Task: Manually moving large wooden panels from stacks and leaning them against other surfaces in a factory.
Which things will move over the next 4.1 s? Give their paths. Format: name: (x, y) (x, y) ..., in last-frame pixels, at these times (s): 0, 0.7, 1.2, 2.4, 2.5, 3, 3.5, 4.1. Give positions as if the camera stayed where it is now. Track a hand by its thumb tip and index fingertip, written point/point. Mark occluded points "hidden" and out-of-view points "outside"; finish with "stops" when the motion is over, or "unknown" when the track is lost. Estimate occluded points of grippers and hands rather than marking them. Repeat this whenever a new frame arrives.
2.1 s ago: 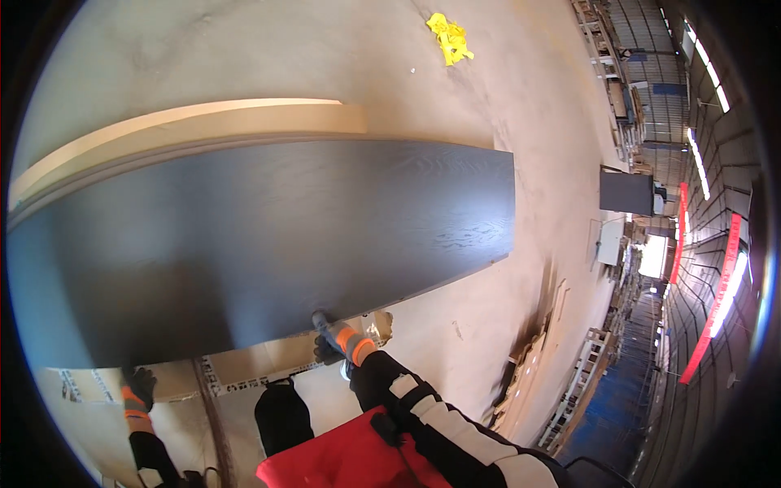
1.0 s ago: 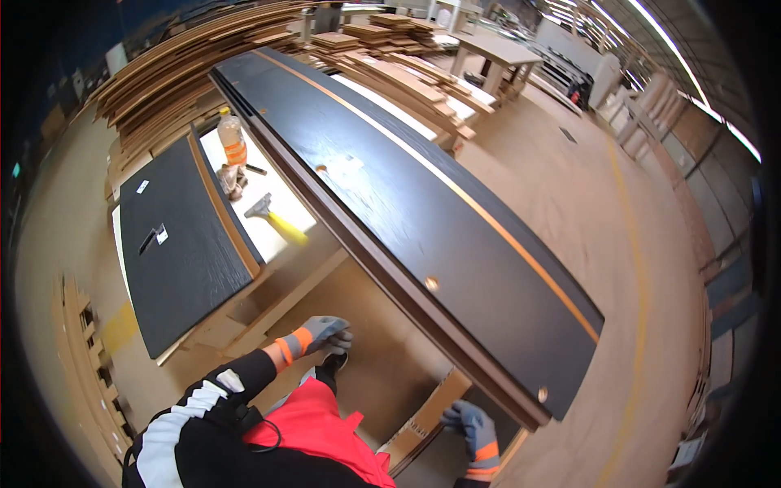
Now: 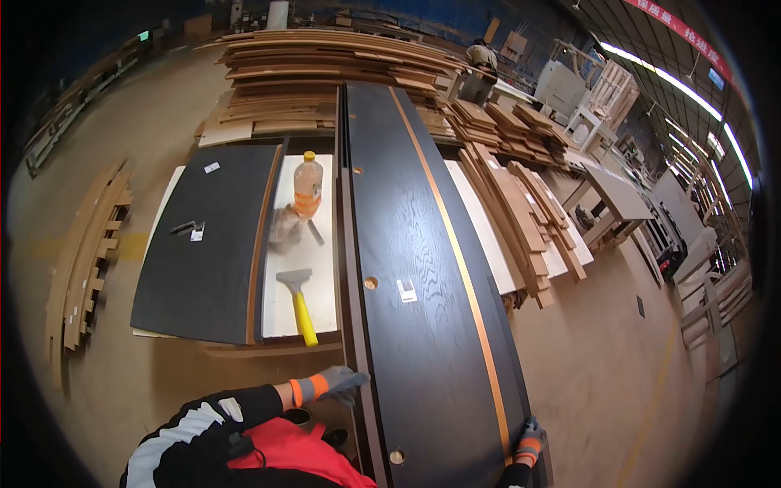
long black panel with copper stripe: (415, 274) (425, 323) (425, 330) (421, 291) (421, 291) (418, 298) (405, 342) (412, 344)
left hand: (367, 374)/(358, 390) (352, 372)/(351, 380) (344, 373)/(342, 378) (349, 343)/(341, 358) (351, 350)/(343, 365) (351, 339)/(359, 352) (329, 391)/(319, 401) (313, 355)/(318, 367)
right hand: (533, 417)/(531, 425) (522, 424)/(519, 430) (519, 423)/(517, 429) (499, 341)/(504, 355) (499, 341)/(506, 356) (492, 357)/(502, 365) (481, 414)/(489, 421) (472, 382)/(497, 379)

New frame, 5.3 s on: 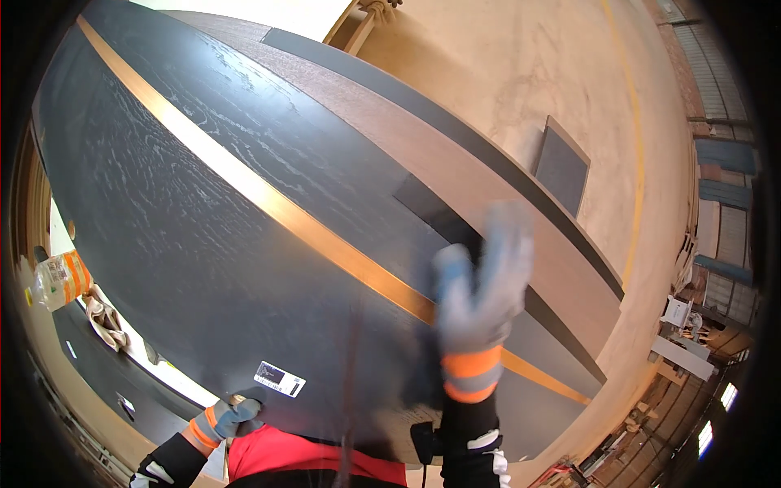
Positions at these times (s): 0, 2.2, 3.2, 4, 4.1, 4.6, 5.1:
long black panel with copper stripe: (293, 274) (334, 295) (382, 346) (276, 298) (275, 304) (308, 363) (330, 409)
left hand: (254, 407)/(263, 401) (147, 312)/(173, 294) (152, 318)/(188, 299) (217, 367)/(244, 347) (223, 374)/(249, 354) (246, 413)/(269, 394) (228, 431)/(255, 413)
right hand: (448, 250)/(493, 207) (439, 220)/(465, 198) (607, 379)/(597, 366) (473, 252)/(478, 240) (477, 256)/(480, 248) (479, 322)/(484, 315) (452, 379)/(454, 368)

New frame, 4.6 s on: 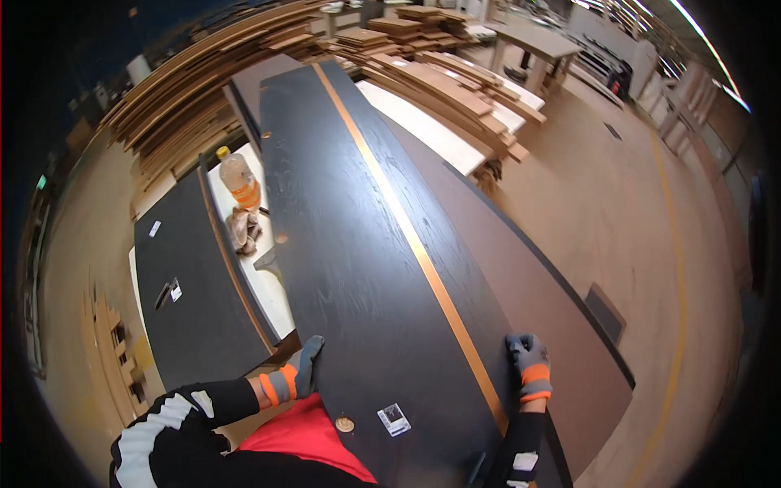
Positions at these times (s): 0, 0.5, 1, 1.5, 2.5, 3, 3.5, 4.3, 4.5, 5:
long black panel with copper stripe: (397, 323) (388, 368) (371, 352) (370, 375) (370, 359) (403, 378) (386, 390) outside outside outside
left hand: (322, 338)/(339, 348) (289, 345)/(313, 357) (305, 345)/(320, 357) (308, 369)/(323, 380) (311, 378)/(324, 394) (331, 415)/(345, 423) (308, 350)/(334, 359) (316, 452)/(348, 461) outside outside
right hand: (512, 338)/(515, 344) (486, 378)/(487, 381) (498, 377)/(497, 379) (492, 403)/(489, 403) (481, 403)/(463, 401) (503, 428)/(500, 440) (491, 453)/(486, 466) outside unknown

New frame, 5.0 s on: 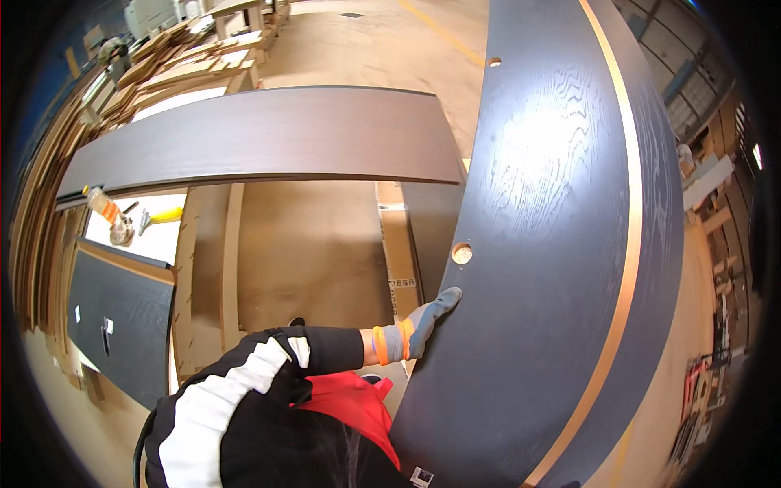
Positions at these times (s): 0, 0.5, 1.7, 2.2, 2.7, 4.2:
long black panel with copper stripe: (537, 329) (518, 355) (469, 268) (466, 274) (454, 321) (445, 294)
left hand: (456, 290)/(470, 308) (470, 321)/(470, 334) (415, 247)/(422, 261) (416, 243)/(424, 257) (402, 255)/(400, 262) (409, 255)/(404, 266)
right hand: (563, 487)/outside outside (557, 324)/(554, 345) (528, 332)/(528, 336) (496, 314)/(494, 328) (433, 394)/(422, 385)

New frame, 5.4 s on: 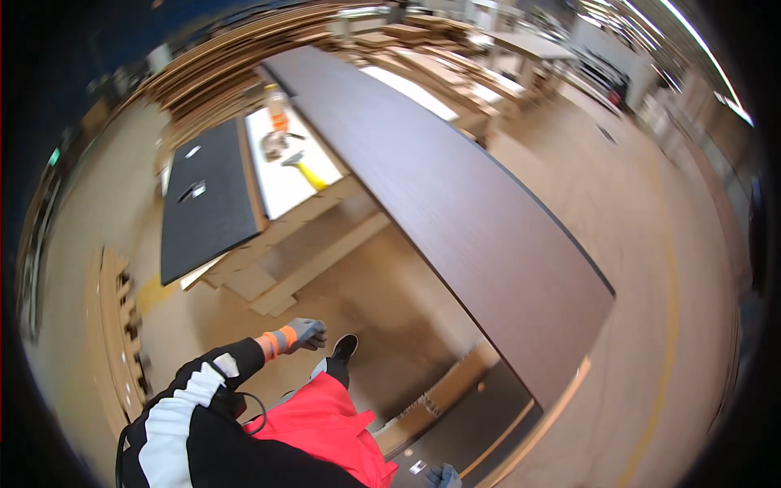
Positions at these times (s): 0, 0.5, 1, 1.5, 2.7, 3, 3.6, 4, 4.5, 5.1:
long brown panel with black edge strip: (427, 177) (427, 177) (427, 177) (404, 148) (395, 147) (415, 161) (397, 162) (398, 179) (417, 225) (395, 251)
left hand: (320, 326)/(322, 335) (277, 218)/(257, 217) (306, 205)/(285, 204) (348, 183)/(341, 187) (377, 205)/(378, 222) (370, 207)/(376, 218) (309, 168)/(315, 179) (324, 187)/(334, 197) (328, 207)/(342, 221) (309, 212)/(326, 229)
right hand: (449, 468)/(446, 463) (410, 288)/(411, 290) (430, 261)/(429, 262) (537, 226)/(542, 221) (545, 242)/(550, 250) (560, 235)/(566, 231) (520, 207)/(527, 214) (545, 253)/(551, 261) (559, 329)/(561, 340) (529, 384)/(526, 394)

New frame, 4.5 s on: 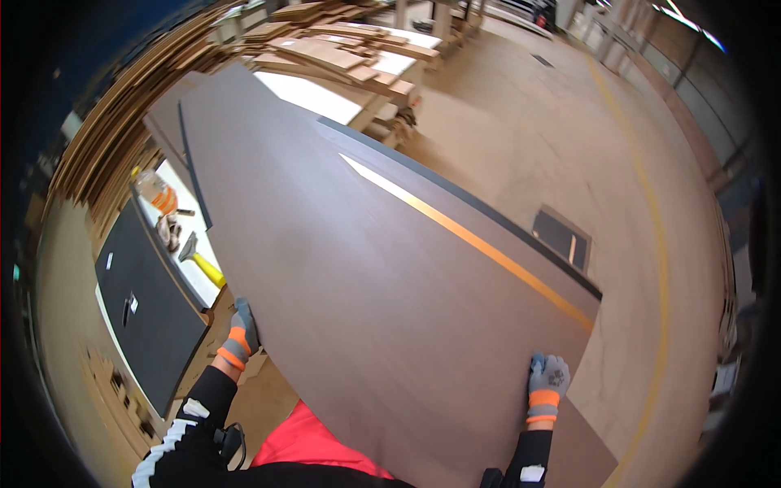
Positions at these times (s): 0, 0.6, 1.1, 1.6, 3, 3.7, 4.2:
long brown panel with black edge strip: (342, 293) (328, 330) (317, 303) (346, 351) (330, 308) (325, 310) (324, 291)
left hand: (242, 295)/(264, 298) (225, 310)/(251, 315) (242, 327)/(261, 331) (267, 378)/(289, 381) (245, 328)/(269, 329) (247, 327)/(273, 330) (242, 296)/(260, 297)
right hand: (539, 358)/(544, 368) (514, 423)/(513, 429) (521, 420)/(531, 418) (539, 436)/(539, 444) (509, 432)/(513, 440) (493, 392)/(489, 401) (490, 406)/(489, 415)

